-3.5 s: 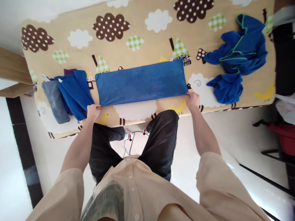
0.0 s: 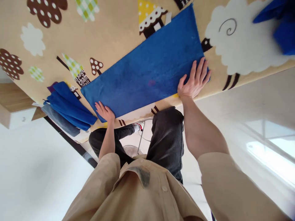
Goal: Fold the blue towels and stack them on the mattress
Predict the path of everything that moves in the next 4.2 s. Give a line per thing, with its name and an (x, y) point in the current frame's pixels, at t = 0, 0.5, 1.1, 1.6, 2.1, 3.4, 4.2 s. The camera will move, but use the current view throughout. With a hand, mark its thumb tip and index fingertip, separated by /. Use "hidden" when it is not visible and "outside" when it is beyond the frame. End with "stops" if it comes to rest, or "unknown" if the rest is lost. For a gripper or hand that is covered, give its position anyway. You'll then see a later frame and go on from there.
left hand: (105, 107)/(99, 102) (101, 111)/(94, 106) (100, 110)/(92, 106) (140, 79)/(138, 68) (93, 89)/(87, 84) (114, 105)/(108, 97) (119, 105)/(113, 96)
right hand: (184, 75)/(195, 61) (185, 75)/(194, 62) (185, 75)/(193, 61) (185, 76)/(191, 62) (183, 77)/(193, 62) (184, 76)/(194, 61) (140, 61)/(143, 43)

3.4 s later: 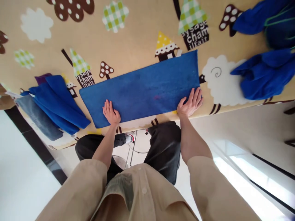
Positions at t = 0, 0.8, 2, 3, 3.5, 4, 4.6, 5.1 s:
left hand: (114, 109)/(110, 100) (119, 110)/(115, 100) (118, 107)/(112, 101) (119, 110)/(115, 100) (107, 132)/(103, 122) unknown
right hand: (185, 98)/(193, 88) (155, 77)/(160, 64) (196, 60)/(199, 47) (195, 114)/(198, 106) (182, 116)/(186, 106) (185, 82)/(196, 74) (159, 156)/(173, 141) (146, 157)/(148, 146)

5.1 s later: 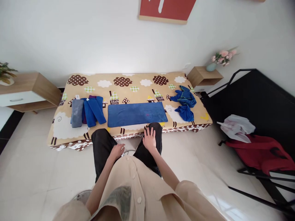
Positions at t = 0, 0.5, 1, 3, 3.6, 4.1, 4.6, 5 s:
blue towel with a pink spot: (137, 114) (137, 114) (137, 114) (139, 114) (139, 113) (133, 106) (131, 92) (130, 85)
left hand: (123, 147)/(124, 145) (106, 146)/(98, 141) (110, 143)/(103, 137) (139, 103)/(138, 103) (137, 101)/(138, 100) (130, 89)/(129, 89) (112, 72)/(107, 72) (104, 64)/(99, 63)
right hand: (144, 137)/(145, 130) (135, 128)/(136, 126) (142, 126)/(140, 126) (139, 125)/(138, 124) (140, 126)/(139, 125) (147, 115)/(148, 118) unknown

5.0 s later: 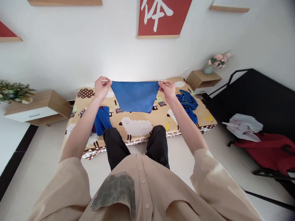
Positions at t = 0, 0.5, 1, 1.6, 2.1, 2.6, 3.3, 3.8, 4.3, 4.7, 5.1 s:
blue towel with a pink spot: (136, 96) (136, 104) (136, 117) (131, 95) (134, 113) (135, 115) (135, 117) (134, 121) (135, 121) (135, 119) (134, 117)
left hand: (113, 81)/(109, 81) (113, 92)/(112, 90) (119, 110)/(116, 110) (117, 98)/(115, 96) (126, 127)/(124, 126) (124, 130)/(123, 129) (123, 132)/(123, 130) (126, 134)/(122, 131) unknown
right hand: (157, 80)/(161, 82) (157, 93)/(160, 93) (152, 107)/(155, 105) (146, 94)/(148, 93) (145, 125)/(146, 124) (147, 128)/(148, 126) (145, 131)/(148, 128) unknown

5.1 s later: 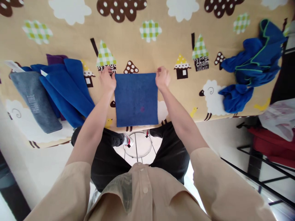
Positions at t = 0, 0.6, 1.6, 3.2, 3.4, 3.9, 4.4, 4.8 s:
blue towel with a pink spot: (136, 100) (138, 98) (138, 98) (138, 108) (138, 107) (139, 118) (139, 119) (138, 114)
left hand: (117, 73)/(114, 69) (132, 85)/(128, 75) (134, 115)/(132, 107) (122, 123)/(120, 119) (122, 123)/(121, 120) (123, 128)/(122, 128) unknown
right hand: (153, 70)/(154, 68) (146, 82)/(149, 73) (141, 113)/(142, 103) (153, 119)/(153, 116) (154, 119)/(153, 116) (156, 127)/(155, 124) (154, 131)/(155, 123) (157, 122)/(157, 119)

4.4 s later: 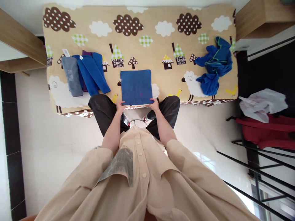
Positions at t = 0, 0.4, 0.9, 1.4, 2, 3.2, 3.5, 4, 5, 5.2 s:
right hand: (149, 105)/(149, 99) (151, 98)/(151, 97) (151, 96)/(151, 96) (150, 97)/(152, 99) (151, 97)/(152, 99) (149, 103)/(148, 97) (150, 102)/(148, 96) (153, 99)/(150, 94) (150, 98)/(151, 96) (150, 95)/(152, 95)

